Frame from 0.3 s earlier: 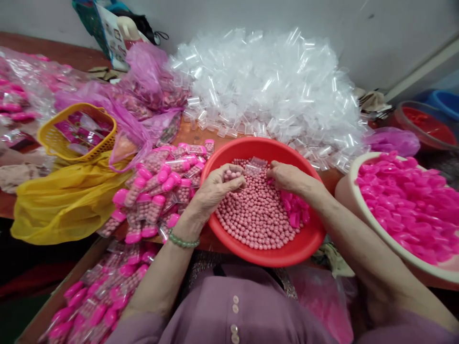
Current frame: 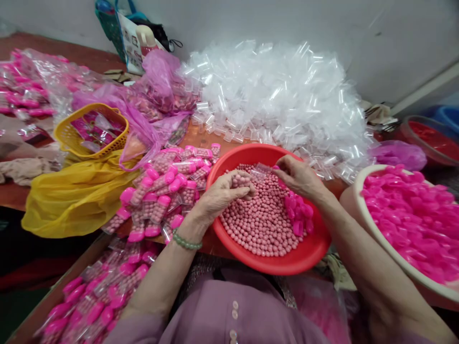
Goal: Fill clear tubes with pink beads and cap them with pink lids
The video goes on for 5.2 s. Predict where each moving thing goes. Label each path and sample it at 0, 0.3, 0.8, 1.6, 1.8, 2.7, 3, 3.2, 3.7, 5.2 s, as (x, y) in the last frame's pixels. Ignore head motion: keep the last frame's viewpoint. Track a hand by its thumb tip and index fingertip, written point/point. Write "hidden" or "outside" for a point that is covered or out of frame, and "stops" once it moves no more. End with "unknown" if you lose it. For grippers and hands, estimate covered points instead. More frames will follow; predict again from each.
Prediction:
pink lid: (276, 168) (262, 171) (254, 177) (245, 171) (245, 172) (249, 172) (245, 177) (250, 176) (249, 178) (252, 167)
left hand: (254, 190)/(252, 180) (256, 187)/(254, 180) (254, 184)/(253, 177) (254, 192)/(257, 191) (254, 193)/(257, 196) (253, 191)/(257, 194) (252, 192)/(258, 197) (252, 192)/(257, 198) (253, 193)/(256, 200) (258, 184)/(255, 181)
right hand: (273, 170)/(274, 170) (266, 156)/(267, 159) (257, 177)/(247, 170) (247, 172)/(241, 165) (247, 174)/(241, 167) (253, 175)/(248, 167) (251, 179)/(244, 172) (256, 179)/(249, 173) (255, 180)/(250, 174) (252, 170)/(251, 161)

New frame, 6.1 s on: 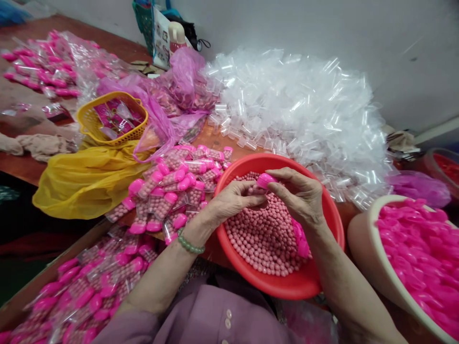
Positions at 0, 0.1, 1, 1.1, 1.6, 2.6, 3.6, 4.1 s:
clear tube of pink beads: (257, 191) (257, 190) (253, 192) (252, 192) (249, 193) (247, 192) hidden hidden
pink lid: (265, 181) (265, 181) (252, 178) (252, 178) (249, 179) (247, 176) hidden hidden
left hand: (275, 199)/(263, 198) (275, 198)/(262, 198) (265, 189)/(258, 198) (264, 189)/(258, 198) (259, 188)/(254, 198) (244, 162)/(254, 179) (230, 169)/(231, 162) (249, 187)/(253, 190)
right hand: (267, 183)/(265, 173) (266, 184)/(264, 173) (243, 200)/(250, 168) (242, 199)/(249, 169) (237, 200)/(246, 172) (237, 198)/(247, 160) (263, 185)/(263, 184) (261, 192)/(260, 183)

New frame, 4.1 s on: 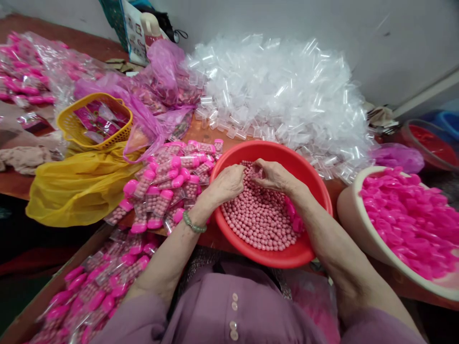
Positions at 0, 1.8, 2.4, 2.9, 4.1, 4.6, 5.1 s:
clear tube of pink beads: (255, 173) (256, 191) (252, 185) (254, 179) (271, 180) (271, 179) (260, 187)
left hand: (242, 174)/(246, 177) (259, 196)/(261, 191) (262, 189)/(263, 188) (261, 187)/(261, 183) (285, 194)/(280, 187) (284, 189)/(278, 180) (276, 205)/(275, 190)

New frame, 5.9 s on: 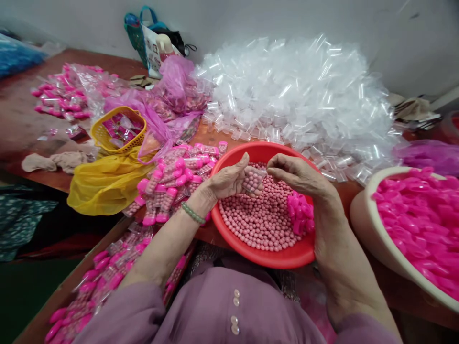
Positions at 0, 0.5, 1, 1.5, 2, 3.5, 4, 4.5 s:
clear tube of pink beads: (253, 180) (249, 170) (245, 172) (245, 172) (249, 173) (250, 174) (242, 172) (243, 178)
left hand: (253, 156)/(265, 179) (261, 175)/(257, 170) (235, 143)/(257, 164) (232, 142)/(257, 164) (253, 181)/(261, 171) (255, 177)/(262, 171) (242, 161)/(251, 165) (247, 173)/(254, 175)
right hand: (266, 171)/(268, 174) (280, 166)/(275, 166) (272, 189)/(279, 186) (272, 188)/(271, 189) (257, 156)/(262, 159) (264, 155)/(258, 151) (293, 173)/(290, 173) (289, 176)/(287, 173)

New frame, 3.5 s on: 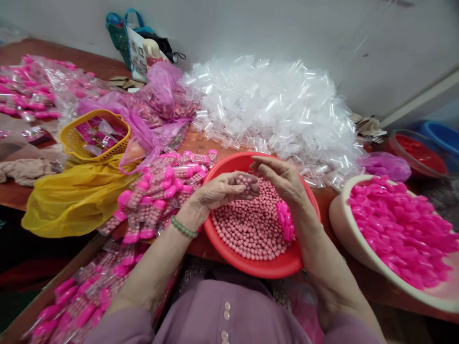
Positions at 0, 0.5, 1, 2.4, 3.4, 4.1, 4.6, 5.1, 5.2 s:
clear tube of pink beads: (245, 184) (236, 182) (238, 188) (225, 169) (224, 168) (223, 169) (225, 170) stops
pink lid: hidden hidden hidden (240, 168) (243, 174) (269, 116) (241, 77) outside outside
left hand: (251, 188)/(256, 181) (237, 171)/(245, 175) (242, 183)/(248, 185) (245, 171)/(240, 166) (243, 167)/(240, 171) (243, 169)/(238, 171) unknown
right hand: (258, 165)/(251, 161) (282, 180)/(279, 181) (278, 183)/(275, 179) (244, 172)/(244, 170) (239, 180)/(238, 172) (267, 112)/(265, 108) unknown

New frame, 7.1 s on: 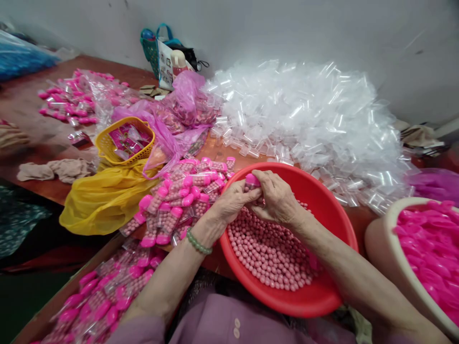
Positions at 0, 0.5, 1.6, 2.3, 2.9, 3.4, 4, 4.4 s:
clear plastic tube: (275, 194) (275, 194) (275, 194) (275, 194) (280, 195) (267, 195) (262, 223) (259, 227)
left hand: (269, 191)/(266, 194) (266, 192)/(266, 194) (239, 170)/(248, 177) (197, 180)/(190, 172) (250, 197)/(250, 201) (249, 199)/(248, 200) (254, 203)/(254, 205) (263, 239)/(268, 216)
right hand: (248, 199)/(248, 172) (247, 199)/(249, 175) (240, 199)/(240, 167) (274, 184)/(271, 181) (275, 198)/(276, 195) (261, 200)/(267, 197) (254, 228)/(263, 229) (255, 218)/(258, 221)

